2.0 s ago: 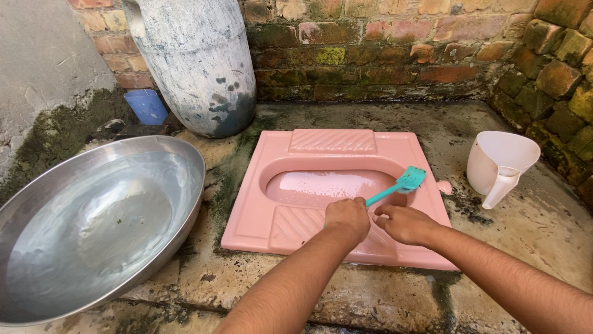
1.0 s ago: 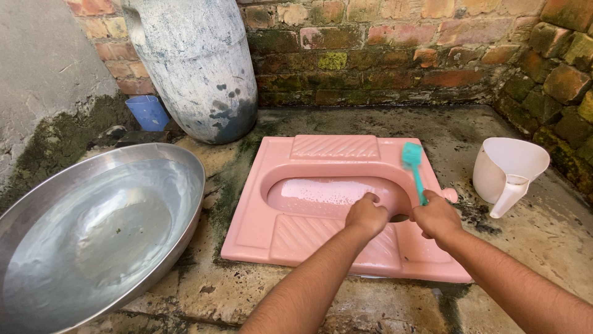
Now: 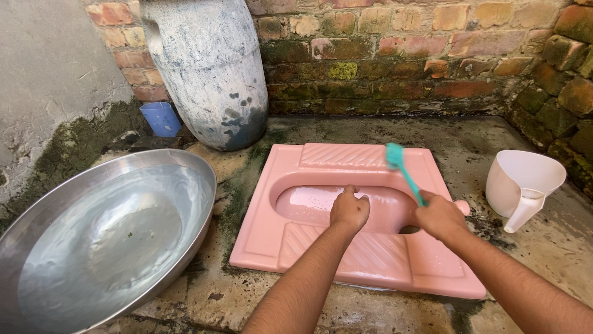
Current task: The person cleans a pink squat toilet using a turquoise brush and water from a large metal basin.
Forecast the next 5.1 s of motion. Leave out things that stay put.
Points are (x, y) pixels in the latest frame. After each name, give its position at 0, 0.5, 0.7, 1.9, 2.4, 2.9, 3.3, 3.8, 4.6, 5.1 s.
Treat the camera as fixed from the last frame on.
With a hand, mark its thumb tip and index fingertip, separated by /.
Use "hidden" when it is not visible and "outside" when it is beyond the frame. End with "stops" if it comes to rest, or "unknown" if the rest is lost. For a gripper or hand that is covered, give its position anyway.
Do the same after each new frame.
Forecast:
turquoise toilet brush: (407, 176) (356, 185) (370, 180) (372, 180) (388, 180) (366, 181) (377, 184) (360, 180) (356, 176) (322, 178)
left hand: (364, 199)/(356, 191) (361, 197)/(353, 189) (361, 196)/(352, 189) (385, 197)/(364, 196) (382, 195)/(366, 189) (389, 196)/(374, 197) (382, 196)/(377, 200) (361, 218)/(351, 194) (354, 212)/(350, 202) (333, 219)/(328, 212)
right hand: (419, 214)/(422, 191) (393, 224)/(380, 198) (386, 225)/(381, 197) (378, 217)/(382, 216) (400, 223)/(399, 198) (387, 212)/(392, 202) (385, 202)/(373, 201) (375, 198)/(366, 199) (385, 211)/(387, 191) (375, 215)/(374, 194)

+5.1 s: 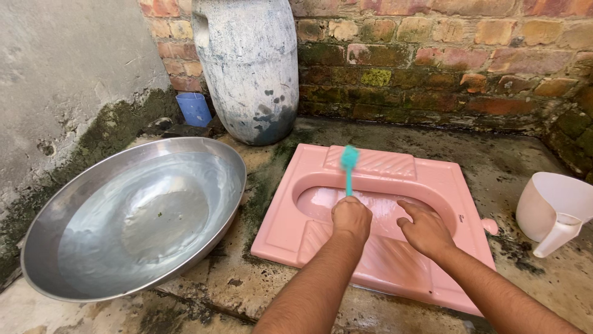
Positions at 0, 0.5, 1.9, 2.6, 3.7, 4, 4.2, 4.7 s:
turquoise toilet brush: (349, 179) (364, 184) (385, 184) (354, 178) (349, 181) (350, 178) (344, 180) (360, 180)
left hand: (357, 221)/(353, 213) (371, 226)/(368, 222) (386, 223)/(382, 220) (364, 216)/(361, 213) (357, 221)/(353, 213) (347, 217)/(343, 213) (350, 222)/(347, 221) (353, 217)/(350, 212)
right hand: (401, 221)/(401, 201) (400, 223)/(398, 204) (413, 235)/(408, 208) (403, 230)/(405, 208) (403, 231)/(399, 209) (402, 233)/(399, 211) stops

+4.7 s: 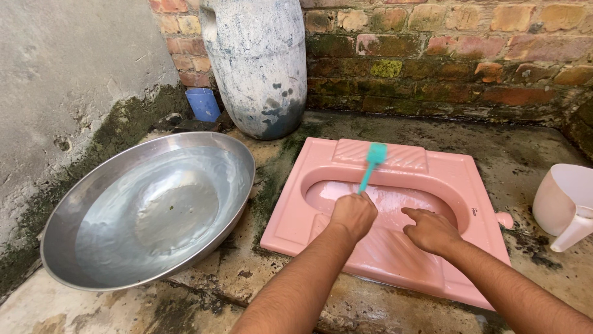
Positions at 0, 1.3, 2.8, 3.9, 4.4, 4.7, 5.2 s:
turquoise toilet brush: (368, 173) (375, 176) (388, 177) (416, 177) (417, 180) (411, 187) (407, 226)
left hand: (360, 211)/(357, 205) (358, 212)/(361, 196) (390, 211)/(380, 209) (389, 201)/(388, 203) (384, 204)/(384, 203) (380, 202)/(380, 202) (379, 204)/(378, 205)
right hand: (409, 229)/(405, 208) (389, 232)/(387, 213) (405, 221)/(404, 209) (439, 212)/(433, 197) (448, 220)/(444, 198) (444, 227)/(441, 204) (453, 254)/(438, 235)

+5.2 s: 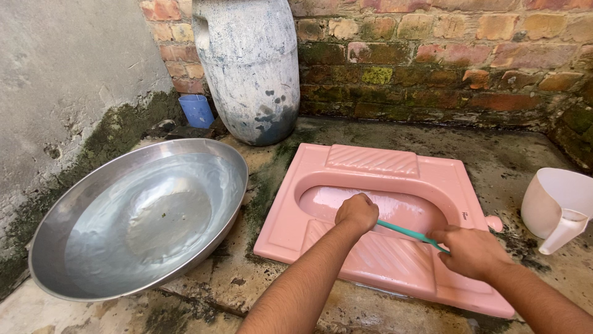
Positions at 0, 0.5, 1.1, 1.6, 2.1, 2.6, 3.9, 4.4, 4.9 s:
turquoise toilet brush: (400, 229) (398, 220) (403, 213) (383, 228) (385, 227) (385, 223) (404, 217) (396, 228) (401, 229)
left hand: (373, 209)/(371, 209) (399, 236)/(394, 203) (402, 231)/(390, 206) (359, 217)/(367, 205) (357, 220)/(365, 208) (353, 220)/(361, 210) (353, 221)/(362, 210) (352, 221)/(359, 209) (348, 221)/(357, 210)
right hand: (445, 257)/(431, 238) (402, 225)/(406, 205) (388, 211)/(395, 204) (394, 228)/(393, 230) (402, 229)/(399, 228) (402, 220)/(399, 220) (464, 238)/(439, 227) (462, 245)/(438, 233) (458, 248)/(439, 236)

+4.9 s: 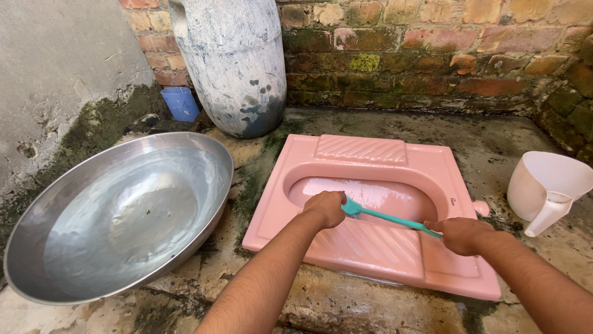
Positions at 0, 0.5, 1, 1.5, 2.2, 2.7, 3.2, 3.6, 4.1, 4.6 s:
turquoise toilet brush: (389, 218) (376, 215) (416, 209) (360, 214) (395, 205) (349, 209) (359, 203) (362, 205) (360, 207) (344, 191)
left hand: (335, 213)/(344, 201) (340, 214)/(347, 202) (338, 213)/(346, 202) (337, 215)/(347, 205) (327, 214)/(340, 201) (330, 214)/(342, 202) (347, 215)/(346, 208) (366, 183)/(364, 214) (363, 195)/(345, 213) (333, 204)/(333, 196)
right hand: (446, 235)/(427, 223) (431, 232)/(409, 222) (478, 220)/(461, 208) (421, 225)/(393, 215) (461, 230)/(433, 216) (400, 227)/(378, 216) (375, 225)/(388, 233) (343, 226)/(359, 231) (367, 228)/(357, 205) (406, 222)/(398, 206)

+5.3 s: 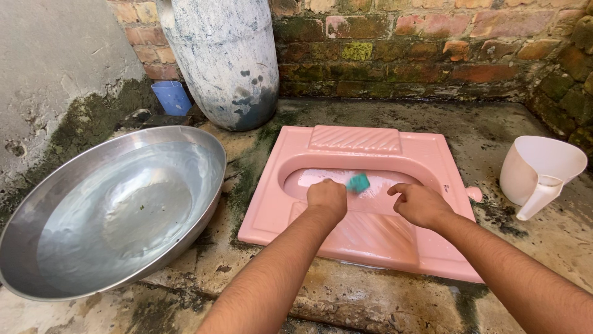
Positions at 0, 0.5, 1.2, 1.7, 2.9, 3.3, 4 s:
turquoise toilet brush: (349, 187) (351, 187) (367, 203) (369, 195) (368, 197) (357, 192) (345, 190)
left hand: (336, 202)/(335, 197) (339, 206)/(338, 198) (347, 208)/(347, 202) (349, 212)/(351, 196) (346, 207)/(348, 201) (335, 203)/(338, 197) (326, 202)/(325, 199)
right hand: (400, 208)/(392, 194) (403, 208)/(394, 194) (408, 215)/(395, 201) (410, 213)/(395, 199) (413, 215)/(401, 200) (412, 216)/(400, 201) (405, 216)/(392, 199)

